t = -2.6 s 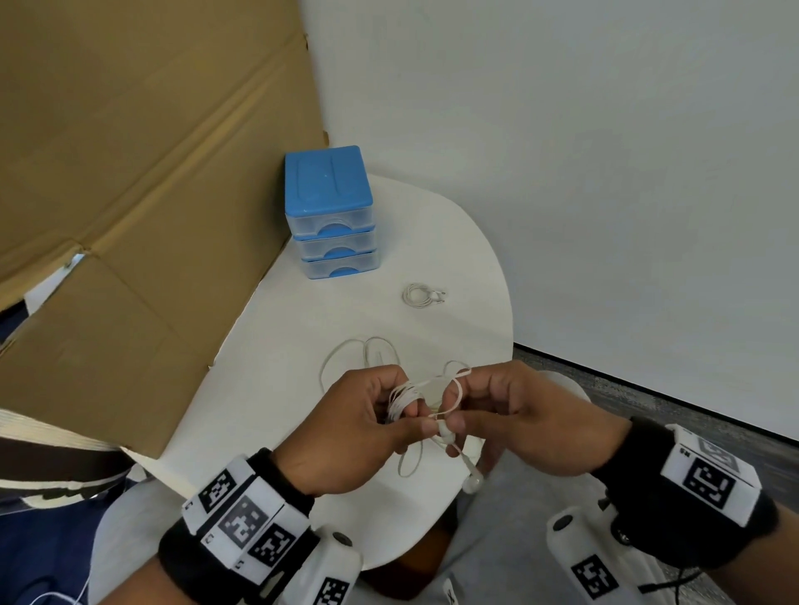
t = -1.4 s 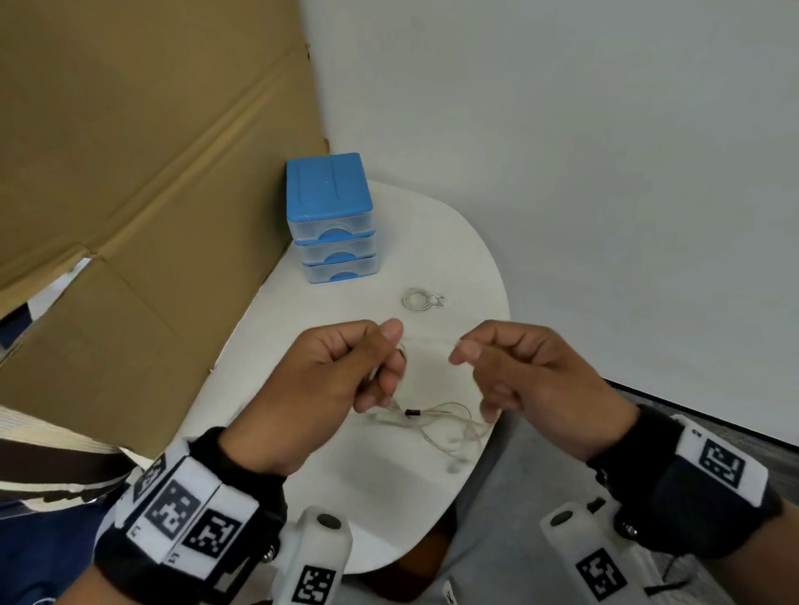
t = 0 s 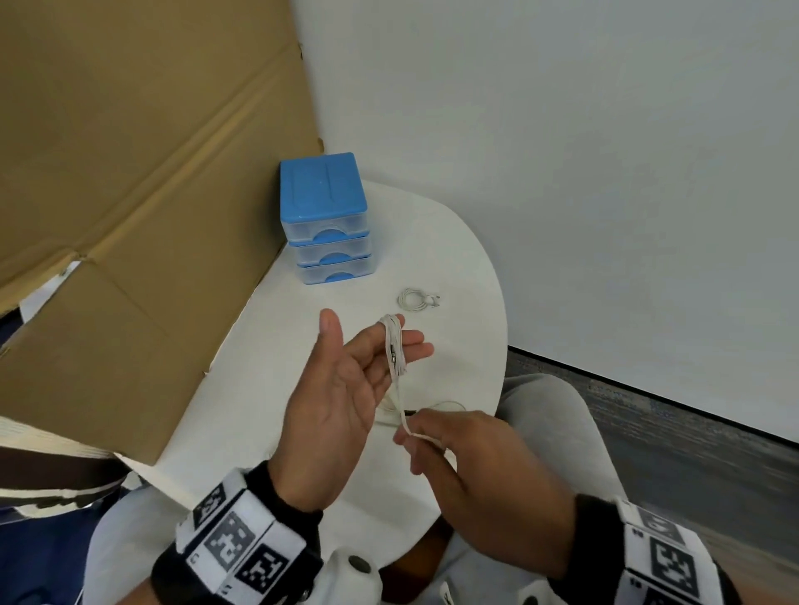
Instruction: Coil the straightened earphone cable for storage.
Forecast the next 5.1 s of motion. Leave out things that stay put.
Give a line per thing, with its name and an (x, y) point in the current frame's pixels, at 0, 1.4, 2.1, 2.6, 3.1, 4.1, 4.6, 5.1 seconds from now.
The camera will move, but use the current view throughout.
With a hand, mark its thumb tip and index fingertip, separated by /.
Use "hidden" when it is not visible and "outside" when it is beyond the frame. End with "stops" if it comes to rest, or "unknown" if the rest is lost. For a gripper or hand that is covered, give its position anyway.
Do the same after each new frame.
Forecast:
white earphones: (395, 352) (408, 385) (426, 401) (420, 420) (431, 394) (437, 413) (423, 403) (431, 419)
left hand: (322, 321)/(411, 319) (395, 364)/(417, 389) (394, 373)/(428, 382) (397, 375)/(414, 366) (411, 395)/(427, 379) (439, 430)/(449, 425) (447, 436)/(431, 398) (426, 395)/(419, 358)
right hand: (400, 431)/(400, 463) (421, 404)/(407, 409) (432, 391)/(429, 405) (423, 411)/(424, 419) (437, 384)/(440, 400) (441, 395)/(432, 406) (434, 401)/(433, 417) (429, 402)/(441, 423)

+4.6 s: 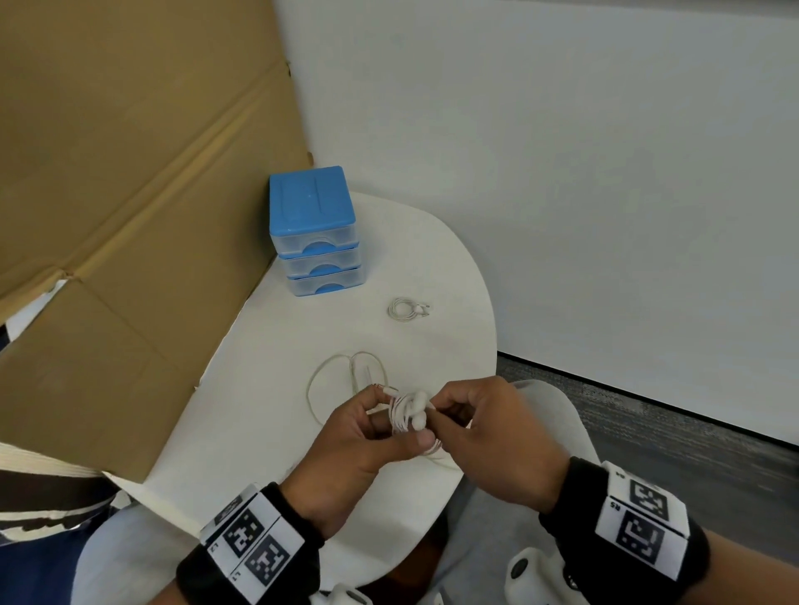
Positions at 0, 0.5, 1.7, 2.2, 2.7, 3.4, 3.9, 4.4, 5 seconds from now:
white earphones: (409, 413) (415, 429) (415, 415) (409, 336) (416, 331) stops
cream flat-cable earphones: (353, 372) (353, 372) (353, 372) (353, 372) (406, 410) (403, 424) (358, 429) stops
left hand: (434, 445)/(419, 408) (413, 405)/(407, 368) (408, 409)/(424, 414) (391, 375)/(380, 366) (419, 419)/(411, 393) (402, 395)/(401, 403) (345, 415)/(339, 425) (401, 380)/(405, 394) (401, 366)/(411, 377)
right hand: (422, 410)/(421, 426) (417, 412)/(429, 433) (427, 407)/(432, 424) (420, 338)/(427, 342) (428, 346)/(440, 350) (430, 430)/(437, 434) (418, 411)/(418, 414) (447, 371)/(446, 374) (435, 384)/(433, 374)

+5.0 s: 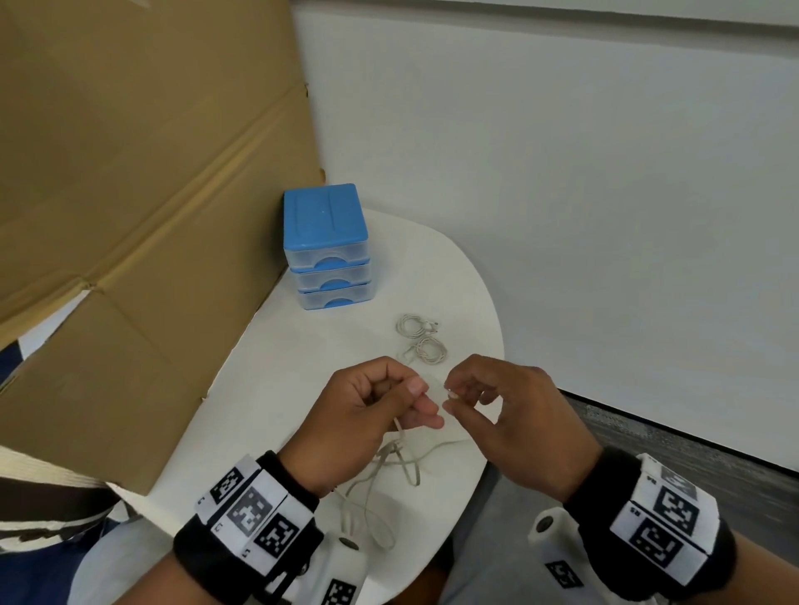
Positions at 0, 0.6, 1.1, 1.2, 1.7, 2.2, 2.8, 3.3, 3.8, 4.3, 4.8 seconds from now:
cream flat-cable earphones: (393, 455) (402, 454) (414, 453) (419, 457) (436, 458) (436, 459) (376, 431) (443, 419) (393, 406) (444, 422) (421, 395)
left hand: (415, 385)/(424, 397) (429, 421)/(439, 428) (404, 358)/(441, 397) (403, 357)/(442, 402) (392, 363)/(400, 356) (419, 387)/(440, 393) (359, 337)/(380, 335) (405, 364)/(448, 387) (350, 322)/(387, 328) (417, 358)/(420, 394) (361, 324)/(375, 359)
right hand: (448, 404)/(446, 394) (606, 250)/(607, 248) (437, 376)/(434, 376) (432, 379)/(427, 375) (401, 402)/(409, 382) (440, 366)/(433, 370) (382, 445)/(375, 468) (466, 323)/(461, 344) (390, 434)/(388, 438) (440, 397)/(434, 363) (479, 331)/(466, 359)

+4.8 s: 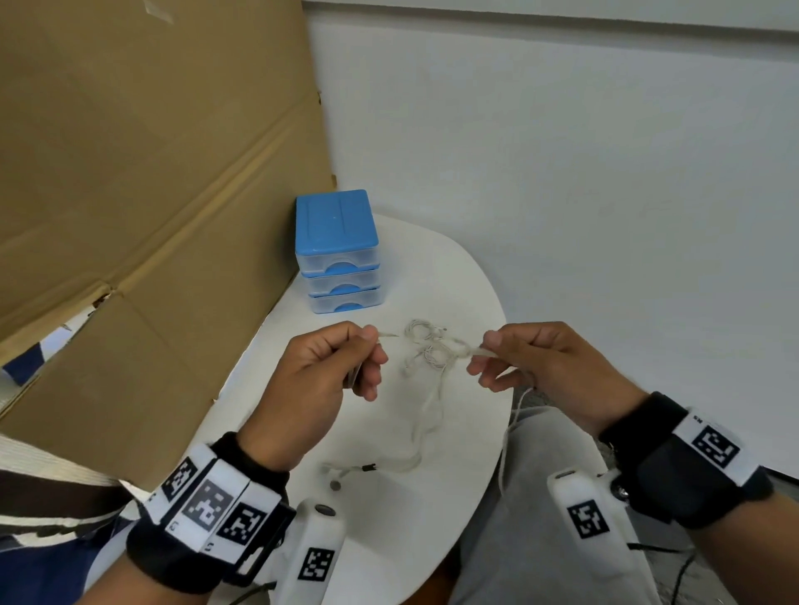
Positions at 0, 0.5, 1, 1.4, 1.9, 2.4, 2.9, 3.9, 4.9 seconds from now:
cream flat-cable earphones: (431, 402) (403, 447) (422, 434) (436, 404) (450, 405) (433, 403) (417, 402) (367, 358) (361, 370)
left hand: (372, 330)/(385, 364) (387, 338)/(405, 373) (356, 326)/(370, 361) (403, 365)/(415, 401) (365, 339)/(376, 373) (399, 366)/(411, 398) (438, 407)/(419, 403) (364, 350)/(345, 379) (341, 332)/(370, 360)
right hand: (488, 338)/(475, 365) (413, 424)/(410, 403) (429, 386)/(431, 386) (428, 398)/(448, 395) (450, 377)/(504, 378) (448, 365)/(463, 381) (430, 386)/(429, 407) (487, 324)/(488, 334) (448, 382)/(449, 390)

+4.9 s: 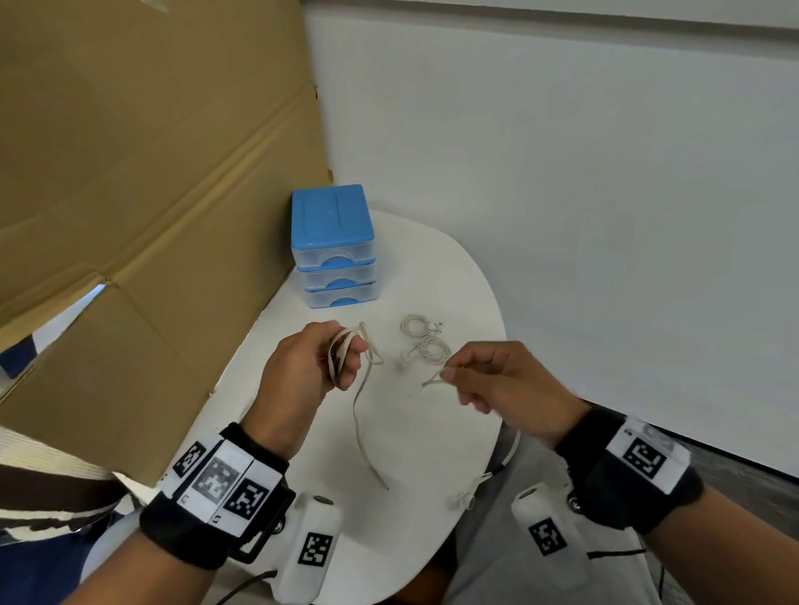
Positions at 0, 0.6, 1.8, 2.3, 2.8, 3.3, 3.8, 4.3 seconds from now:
cream flat-cable earphones: (357, 362) (422, 420) (403, 338) (377, 344) (334, 317) (381, 335) (394, 366) (391, 383)
left hand: (337, 324)/(367, 351) (415, 377)/(421, 405) (384, 328)/(378, 372) (367, 320)/(401, 331) (328, 310)/(347, 311) (359, 330)/(353, 362) (415, 362)/(411, 388) (405, 376)/(380, 381)
right hand: (444, 374)/(444, 382) (418, 395)/(402, 373) (454, 385)/(453, 316) (444, 355)/(440, 356) (395, 405)/(394, 417) (487, 322)/(492, 322) (453, 342)/(458, 353) (451, 340)/(448, 354)

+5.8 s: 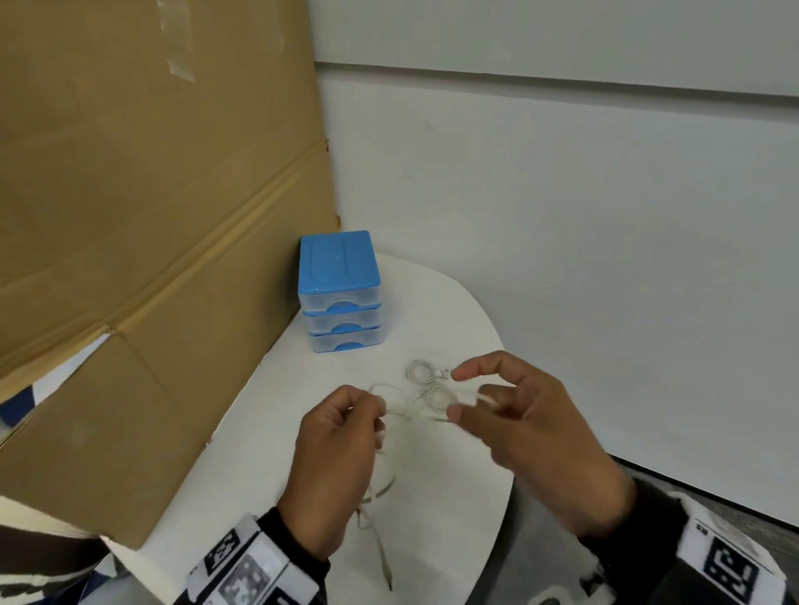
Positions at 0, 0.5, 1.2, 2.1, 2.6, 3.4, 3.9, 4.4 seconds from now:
cream flat-cable earphones: (381, 455) (406, 498) (402, 488) (435, 440) (435, 435) (423, 411) (378, 393) (422, 428)
left hand: (379, 402)/(379, 429) (443, 423)/(431, 447) (395, 381)/(404, 435) (431, 416)/(423, 455) (432, 432)/(446, 461) (431, 420)/(441, 438) (362, 355)/(387, 355) (412, 407)/(443, 444)
right hand: (447, 416)/(454, 394) (431, 409)/(430, 347) (391, 474)/(388, 491) (429, 434)/(426, 452) (443, 426)/(438, 428) (445, 402)/(434, 426) (411, 453)/(404, 469) (446, 402)/(436, 420)

